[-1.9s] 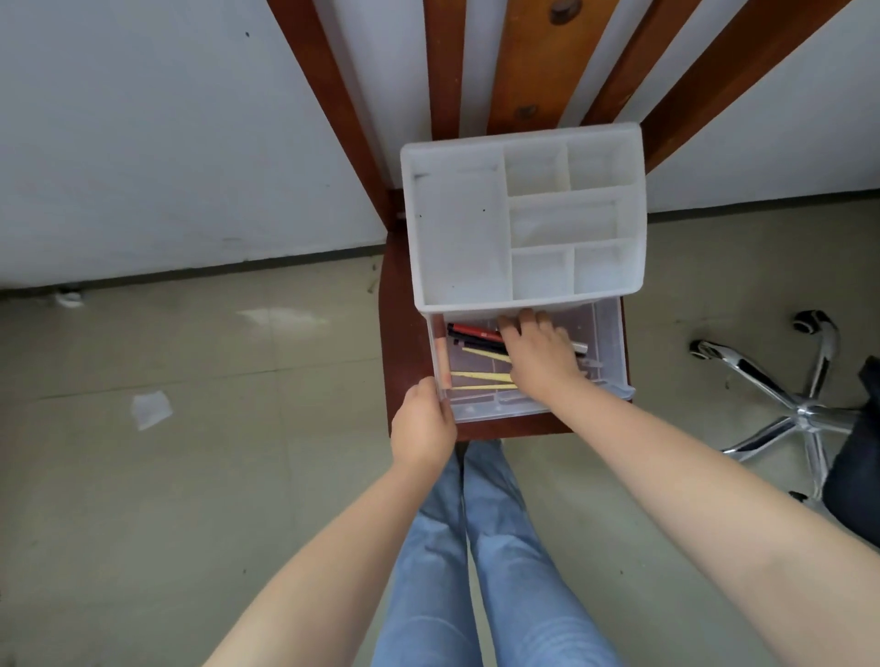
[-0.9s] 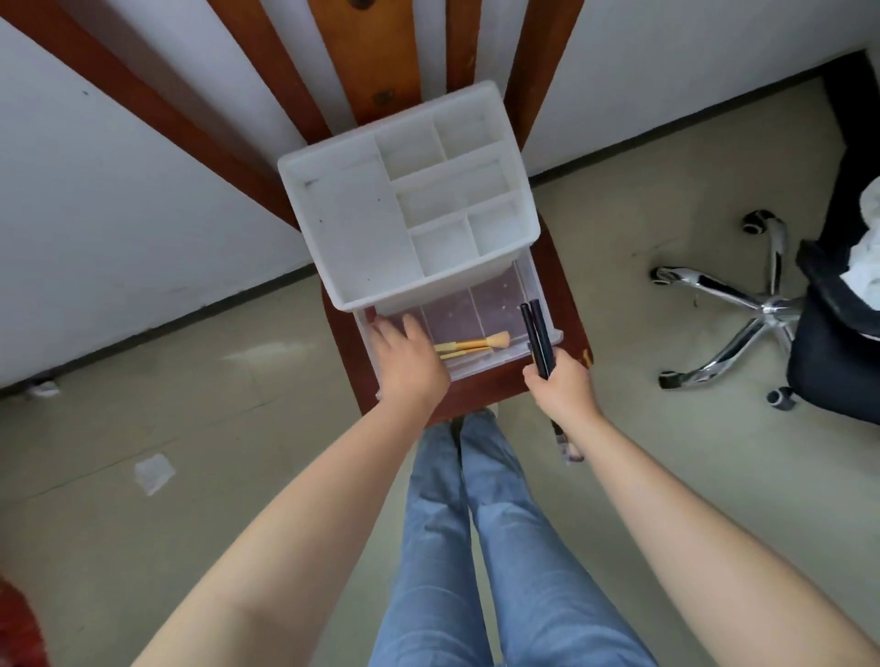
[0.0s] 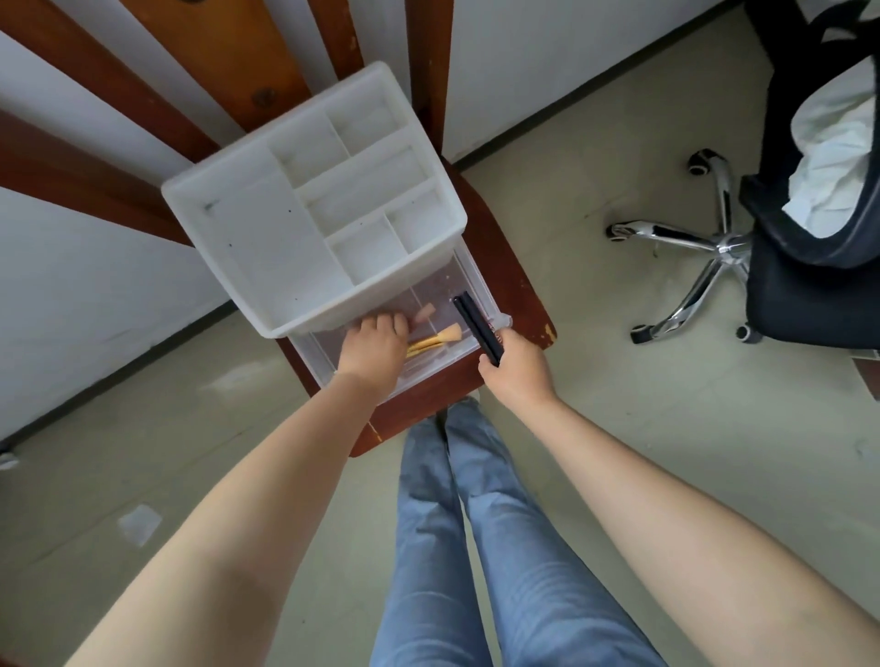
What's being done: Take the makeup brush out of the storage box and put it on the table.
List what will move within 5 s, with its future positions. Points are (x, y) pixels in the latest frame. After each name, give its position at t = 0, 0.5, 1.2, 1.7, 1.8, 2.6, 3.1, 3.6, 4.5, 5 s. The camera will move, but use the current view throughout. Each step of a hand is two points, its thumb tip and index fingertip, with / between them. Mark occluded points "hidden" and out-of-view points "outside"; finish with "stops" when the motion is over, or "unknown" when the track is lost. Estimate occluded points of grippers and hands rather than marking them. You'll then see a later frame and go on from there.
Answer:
bunch of black and red makeup brushes and pencils: (492, 347) (504, 384) (429, 311) (428, 314) (402, 335) (610, 418) outside hidden hidden hidden
bunch of yellow makeup brushes: (419, 344) (404, 339) (291, 383) (280, 376) (272, 382) (392, 284) outside outside outside outside
clear plastic drawer: (406, 334) (403, 330) (391, 298) (387, 287) (379, 286) stops
left hand: (388, 348)/(398, 318) (393, 343)/(394, 323) (260, 392)/(252, 408) (254, 389)/(245, 411) (248, 393)/(236, 420) (391, 340)/(366, 329) outside outside unknown
right hand: (485, 352)/(491, 345) (517, 430)/(501, 400) (420, 311)/(407, 292) (418, 306)/(398, 287) (388, 331)/(356, 307) (580, 376)/(573, 344) outside outside unknown

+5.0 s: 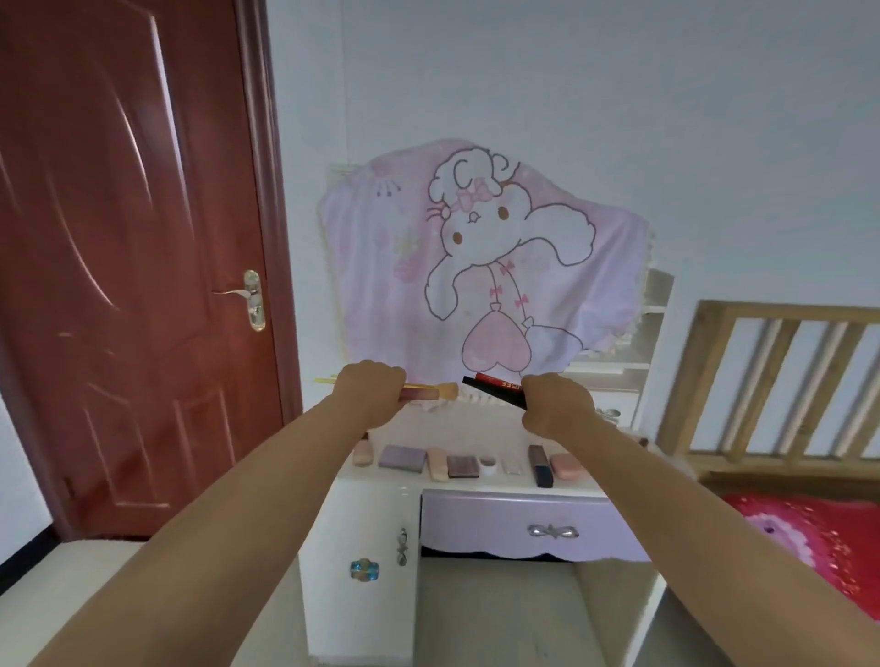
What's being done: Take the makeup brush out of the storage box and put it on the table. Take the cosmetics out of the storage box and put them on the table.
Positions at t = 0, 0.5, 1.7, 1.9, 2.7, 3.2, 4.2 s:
bunch of black and red makeup brushes and pencils: (543, 402) (495, 373) (480, 403) (483, 406) hidden hidden hidden
bunch of yellow makeup brushes: (395, 388) (420, 387) (452, 422) (434, 408) hidden hidden hidden
left hand: (409, 388)/(388, 382) (417, 382)/(415, 379) (445, 420)/(447, 415) (420, 421)/(418, 412) outside unknown
right hand: (536, 406)/(527, 394) (497, 383)/(495, 383) (477, 418)/(477, 410) (444, 404)/(444, 404) outside unknown

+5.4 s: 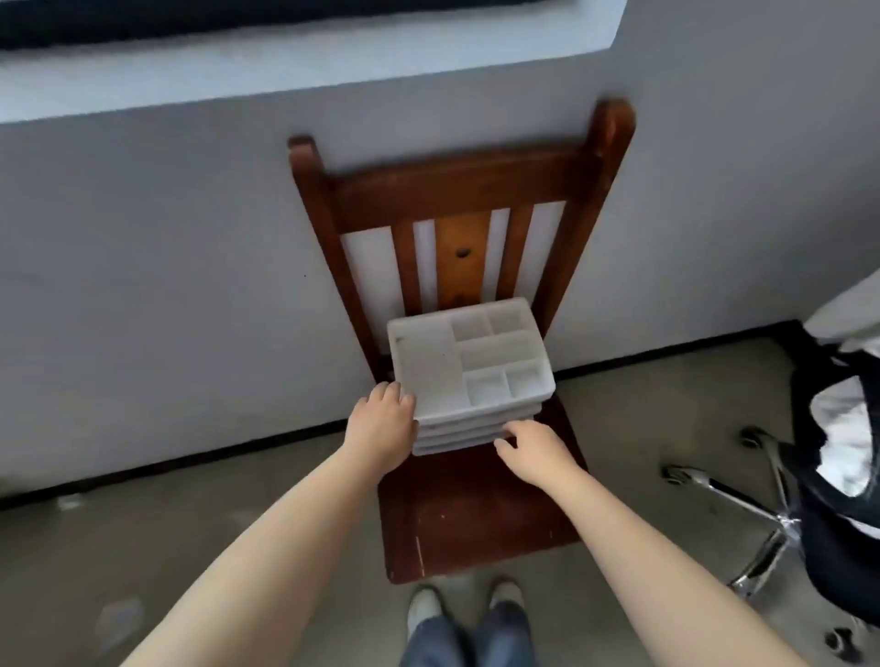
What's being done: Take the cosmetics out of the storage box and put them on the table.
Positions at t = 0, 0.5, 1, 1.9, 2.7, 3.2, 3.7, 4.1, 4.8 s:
bunch of gold, navy and pink cosmetic tubes: hidden hidden hidden (456, 451) (461, 459) (561, 501) (534, 507) (556, 505) (554, 501)
bunch of small pink and beige cosmetic tubes: hidden hidden hidden (454, 485) (454, 485) (454, 485) (466, 481) (489, 472) (497, 477)
clear plastic drawer: (474, 443) (480, 436) (485, 453) (482, 466) stops
left hand: (414, 412)/(407, 390) (403, 429)/(409, 405) (399, 433)/(409, 402) (422, 505)/(417, 506) (415, 507)/(417, 506) (435, 479)/(449, 462) (443, 475)/(450, 466) (466, 471)/(478, 458) (488, 473)/(491, 463)
right hand: (496, 434)/(502, 429) (478, 431)/(475, 423) (487, 458)/(487, 457) (470, 483)/(483, 421) (474, 475)/(471, 448) (542, 518)/(551, 501) (518, 526)/(523, 509) (536, 519)/(547, 504) (531, 512)/(543, 497)

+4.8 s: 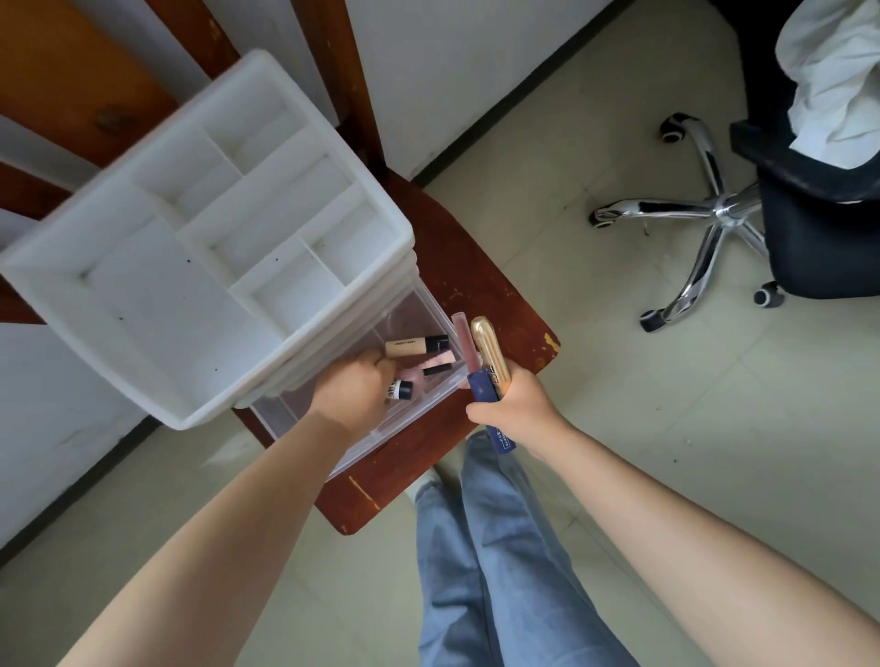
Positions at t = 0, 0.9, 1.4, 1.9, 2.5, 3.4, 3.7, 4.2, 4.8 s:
bunch of gold, navy and pink cosmetic tubes: (487, 378) (487, 377) (439, 436) (321, 396) (438, 413) hidden hidden hidden hidden
bunch of small pink and beige cosmetic tubes: (406, 375) (423, 372) (365, 397) (244, 495) (300, 464) hidden hidden hidden hidden
clear plastic drawer: (364, 385) (364, 385) (375, 377) (337, 352) (299, 403) hidden hidden hidden hidden
left hand: (391, 379)/(391, 361) (418, 400)/(426, 360) (359, 421)/(346, 383) (229, 533)/(206, 499) (256, 491)/(254, 441) unknown
right hand: (463, 409)/(470, 379) (461, 406)/(471, 380) (450, 439)/(447, 416) (364, 364)/(331, 338) (502, 400)/(477, 369) unknown

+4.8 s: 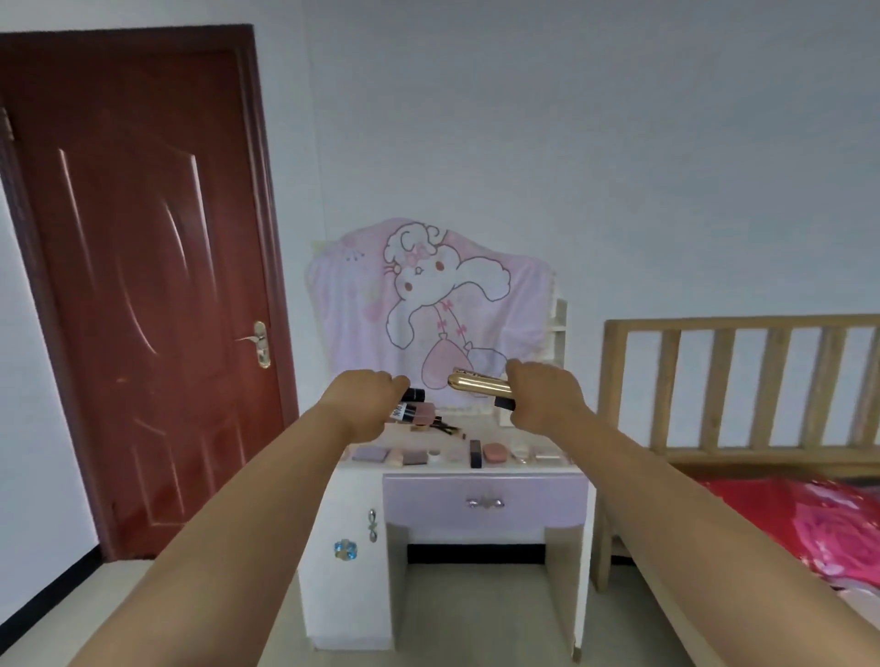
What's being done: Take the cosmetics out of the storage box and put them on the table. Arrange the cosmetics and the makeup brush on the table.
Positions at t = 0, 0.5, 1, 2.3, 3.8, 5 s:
bunch of gold, navy and pink cosmetic tubes: (495, 388) (420, 345) (417, 383) (403, 424) stops
bunch of small pink and beige cosmetic tubes: (410, 407) (372, 351) (376, 387) (382, 427) stops
small four-color eyeshadow palette: hidden (316, 455) (316, 455) (316, 455) (317, 417) (305, 430)
left hand: (373, 406)/(394, 385) (352, 349)/(361, 341) (363, 386)/(369, 380) (367, 433)/(373, 421) (315, 430)/(319, 421) (301, 450)/(313, 442)
right hand: (510, 397)/(514, 382) (426, 349)/(430, 341) (424, 389)/(425, 381) (394, 421)/(408, 433) (320, 433)/(325, 428) (326, 425)/(319, 433)

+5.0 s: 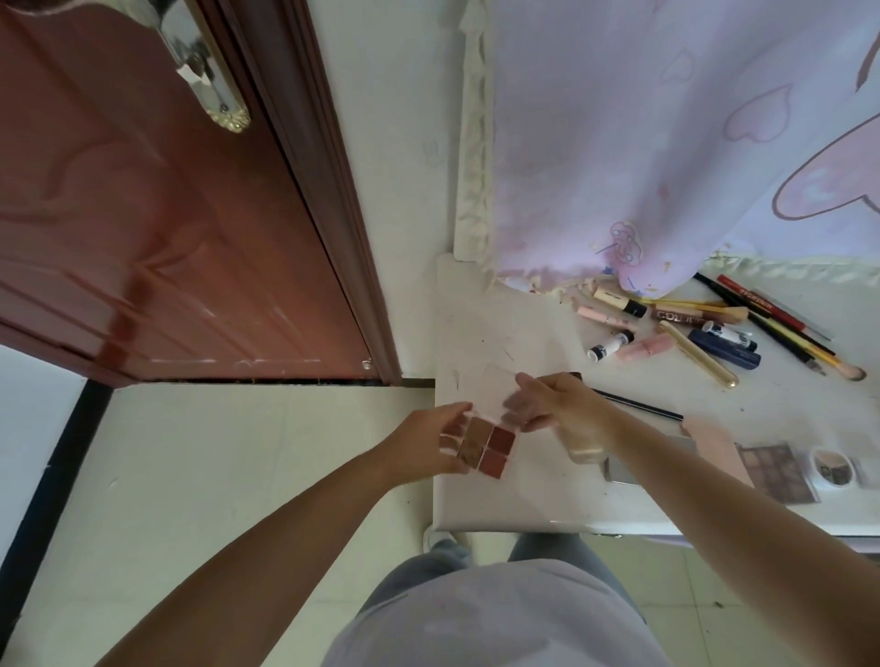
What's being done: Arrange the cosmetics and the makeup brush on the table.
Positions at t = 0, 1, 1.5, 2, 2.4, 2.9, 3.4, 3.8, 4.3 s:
small four-color eyeshadow palette: (485, 446) (485, 478) (517, 481) stops
beige foundation bottle with black cap: (583, 437) (576, 440) (671, 460) outside hidden hidden hidden hidden hidden
left hand: (470, 471)/(474, 410) (490, 489)/(472, 432) (567, 428)/(529, 374) (647, 233)/(663, 160) outside outside outside outside outside
right hand: (512, 377)/(504, 409) (558, 380)/(577, 364) (579, 364)/(595, 385) (811, 28)/(816, 99) outside outside outside outside outside

